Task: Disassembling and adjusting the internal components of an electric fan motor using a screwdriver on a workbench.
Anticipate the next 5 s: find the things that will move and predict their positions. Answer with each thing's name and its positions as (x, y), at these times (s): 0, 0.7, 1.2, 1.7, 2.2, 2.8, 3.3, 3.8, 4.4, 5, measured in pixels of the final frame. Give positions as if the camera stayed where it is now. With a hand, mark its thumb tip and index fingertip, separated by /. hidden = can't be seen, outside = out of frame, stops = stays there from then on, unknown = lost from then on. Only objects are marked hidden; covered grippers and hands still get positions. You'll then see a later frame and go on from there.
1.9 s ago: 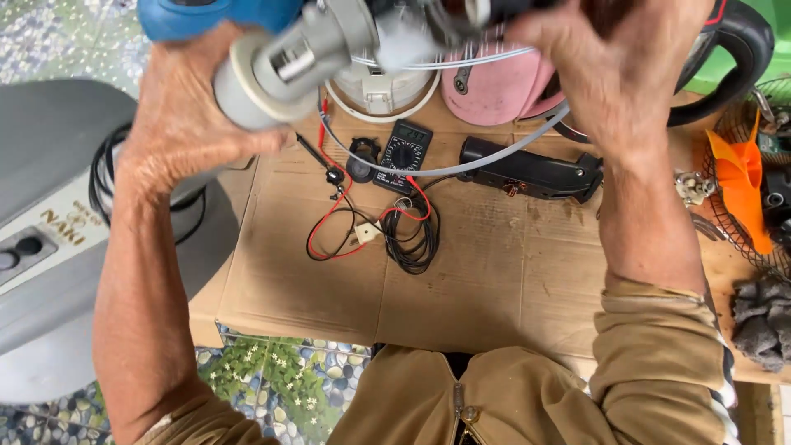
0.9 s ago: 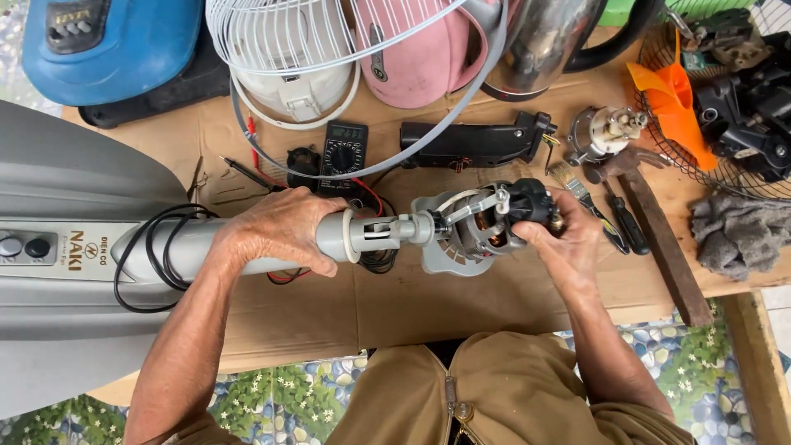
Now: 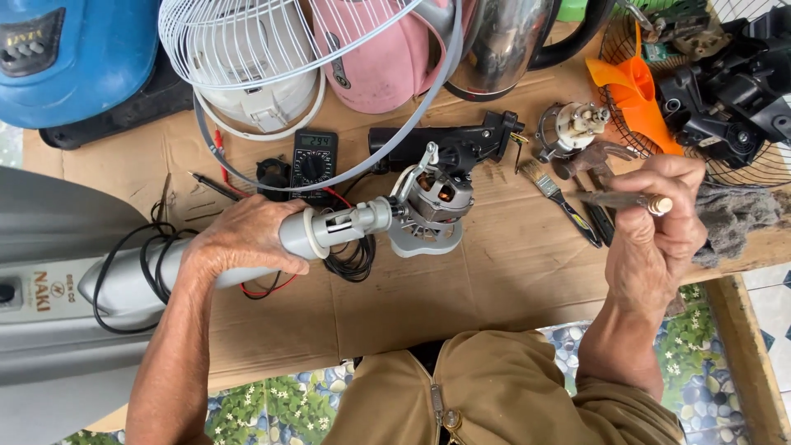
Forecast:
grey electric fan with exposed motor: (176, 266) (188, 287) stops
clear screwdriver with brass cap: (622, 200) (525, 236) (547, 268) (517, 266) (499, 258) (485, 265) (481, 270) (479, 279) (478, 275) (498, 266)
left hand: (303, 274)/(300, 237) (317, 305)/(316, 247) (320, 310)/(321, 249) (319, 308)/(320, 251) (319, 310)/(321, 253) (316, 307)/(315, 255) (316, 308)/(317, 253) (316, 308)/(312, 256) stops
right hand: (625, 219)/(617, 181) (539, 257)/(530, 233) (573, 297)/(562, 273) (516, 294)/(510, 272) (489, 274)/(484, 255) (470, 277)/(472, 260) (468, 282)/(467, 262) (463, 287)/(461, 270) (462, 281)/(459, 266) (483, 277)/(480, 260)

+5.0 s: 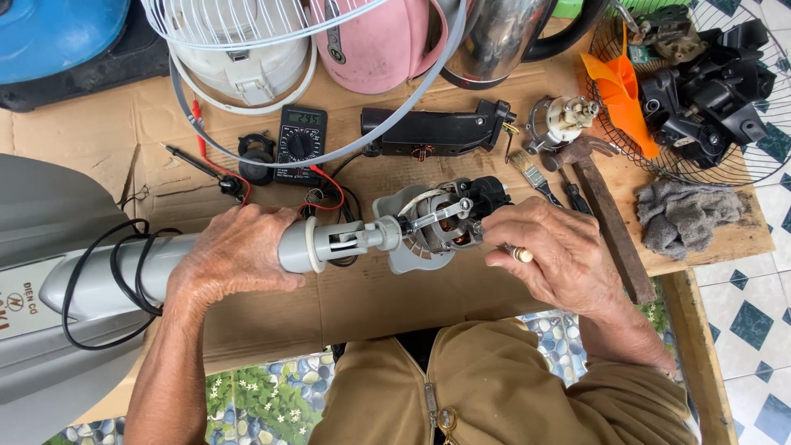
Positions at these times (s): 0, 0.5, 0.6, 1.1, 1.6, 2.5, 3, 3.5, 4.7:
right hand: (484, 257)/(482, 240) (478, 245)/(477, 228) (485, 245)/(482, 228) (485, 253)/(485, 237) (490, 246)/(489, 230) (488, 247)/(487, 233) (481, 247)/(484, 232) (469, 253)/(469, 238) (503, 255)/(500, 242)

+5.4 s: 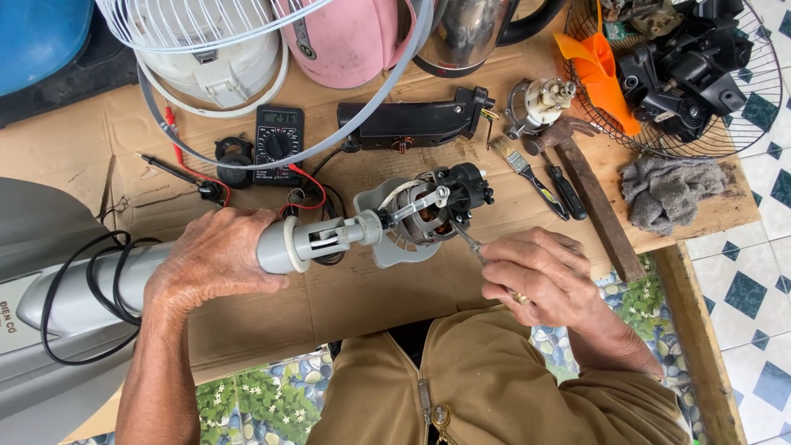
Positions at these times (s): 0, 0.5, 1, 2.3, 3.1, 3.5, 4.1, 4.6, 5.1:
clear screwdriver with brass cap: (484, 257) (487, 256) (476, 260) (468, 255) (463, 258) (452, 250) (453, 259) stops
right hand: (484, 291)/(484, 274) (487, 284)/(486, 263) (475, 292)/(475, 275) (467, 291)/(465, 276) (452, 287)/(449, 268) (446, 279)/(442, 260) (452, 295)/(443, 286) (454, 300)/(443, 289) (450, 310)/(433, 306)

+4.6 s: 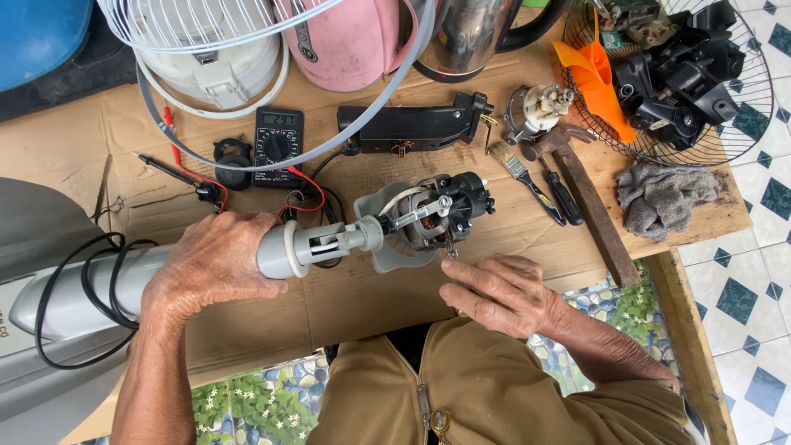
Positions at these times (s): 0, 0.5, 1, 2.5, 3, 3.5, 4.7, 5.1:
clear screwdriver with brass cap: (452, 261) (451, 265) (450, 271) (457, 267) (460, 266) (459, 266) (454, 257) (430, 263)
right hand: (453, 305)/(442, 294) (450, 315)/(432, 310) (460, 318)/(436, 312) (466, 296)/(452, 290) (469, 281)/(458, 279) (466, 279)/(454, 281) (443, 267)/(441, 256) (414, 269)/(410, 257)

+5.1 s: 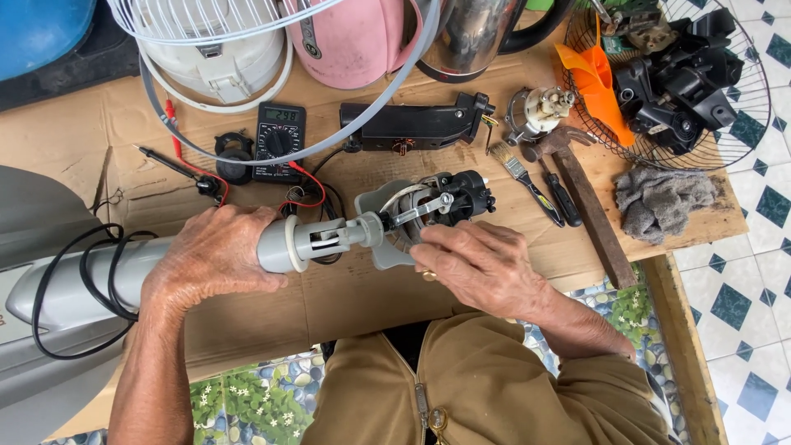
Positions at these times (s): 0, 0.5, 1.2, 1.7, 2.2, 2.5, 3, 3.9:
clear screwdriver with brass cap: (431, 256) (419, 254) (454, 269) (435, 258) (432, 255) (432, 256) (429, 260) (436, 266)
right hand: (415, 262)/(412, 250) (420, 255)/(405, 249) (451, 304)/(444, 300) (425, 288)/(421, 283) (424, 285)/(416, 279) (425, 286)/(419, 283) (429, 296)/(418, 291) (444, 305)/(423, 294)

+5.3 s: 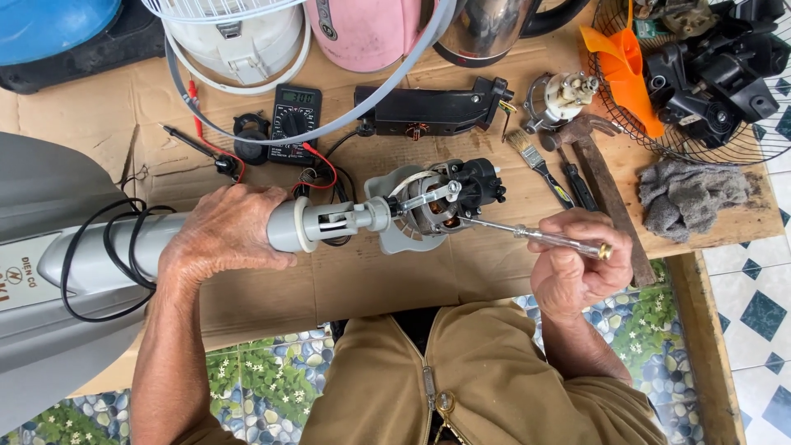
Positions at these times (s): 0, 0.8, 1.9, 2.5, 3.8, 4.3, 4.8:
grey electric fan with exposed motor: (158, 244) (157, 244) (159, 249) (161, 250) outside outside outside
clear screwdriver with brass cap: (535, 235) (596, 219) (490, 254) (484, 256) (451, 83) hidden hidden
left hand: (293, 268)/(280, 220) (288, 267)/(275, 227) (292, 270)/(281, 223) (292, 271)/(284, 222) (152, 236)/(103, 148) outside outside
right hand: (568, 241)/(576, 227) (606, 208)/(608, 199) (459, 226)/(451, 221) (454, 228)/(455, 223) (410, 79)/(393, 56) unknown

